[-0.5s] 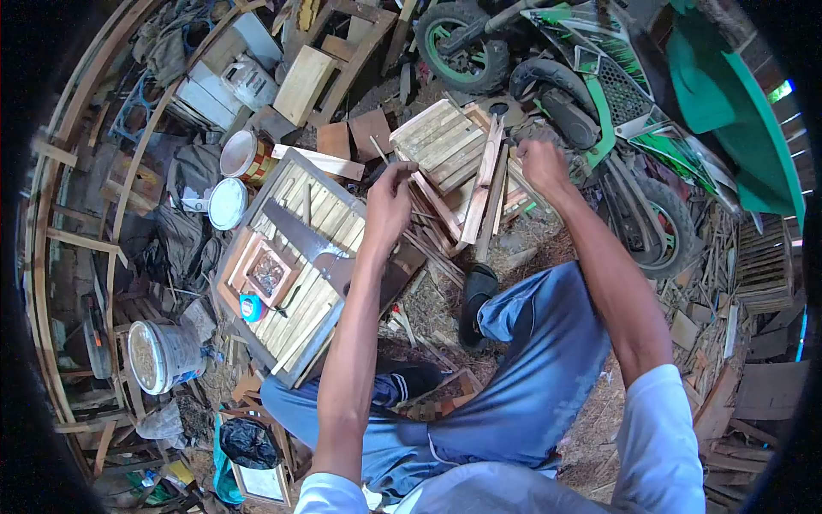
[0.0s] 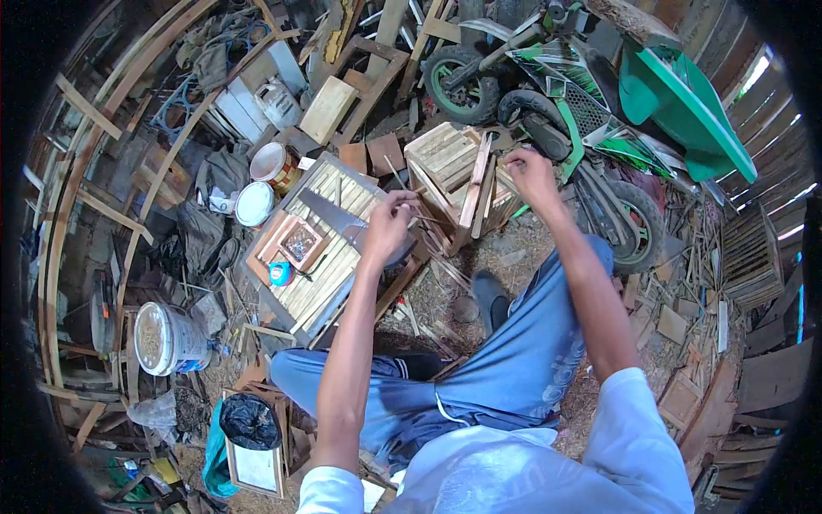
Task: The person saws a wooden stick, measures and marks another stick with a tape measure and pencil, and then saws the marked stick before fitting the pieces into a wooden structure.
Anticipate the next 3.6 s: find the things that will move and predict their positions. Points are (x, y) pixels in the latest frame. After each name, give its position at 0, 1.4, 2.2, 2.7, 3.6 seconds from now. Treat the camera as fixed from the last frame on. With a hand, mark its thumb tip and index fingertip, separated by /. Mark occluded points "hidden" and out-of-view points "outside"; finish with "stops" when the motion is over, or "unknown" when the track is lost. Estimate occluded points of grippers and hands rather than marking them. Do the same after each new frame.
bundle of thin wooden sticks: (434, 247) (422, 235) (424, 230) (423, 225) (421, 214)
left hand: (407, 205)/(415, 196) (440, 261)/(430, 262) (442, 267)/(434, 274) (436, 262)/(435, 262) (430, 220)/(423, 224)
right hand: (512, 165)/(507, 160) (453, 281)/(459, 271) (448, 270)/(452, 264) (449, 267)/(445, 256) (449, 254)/(448, 242)

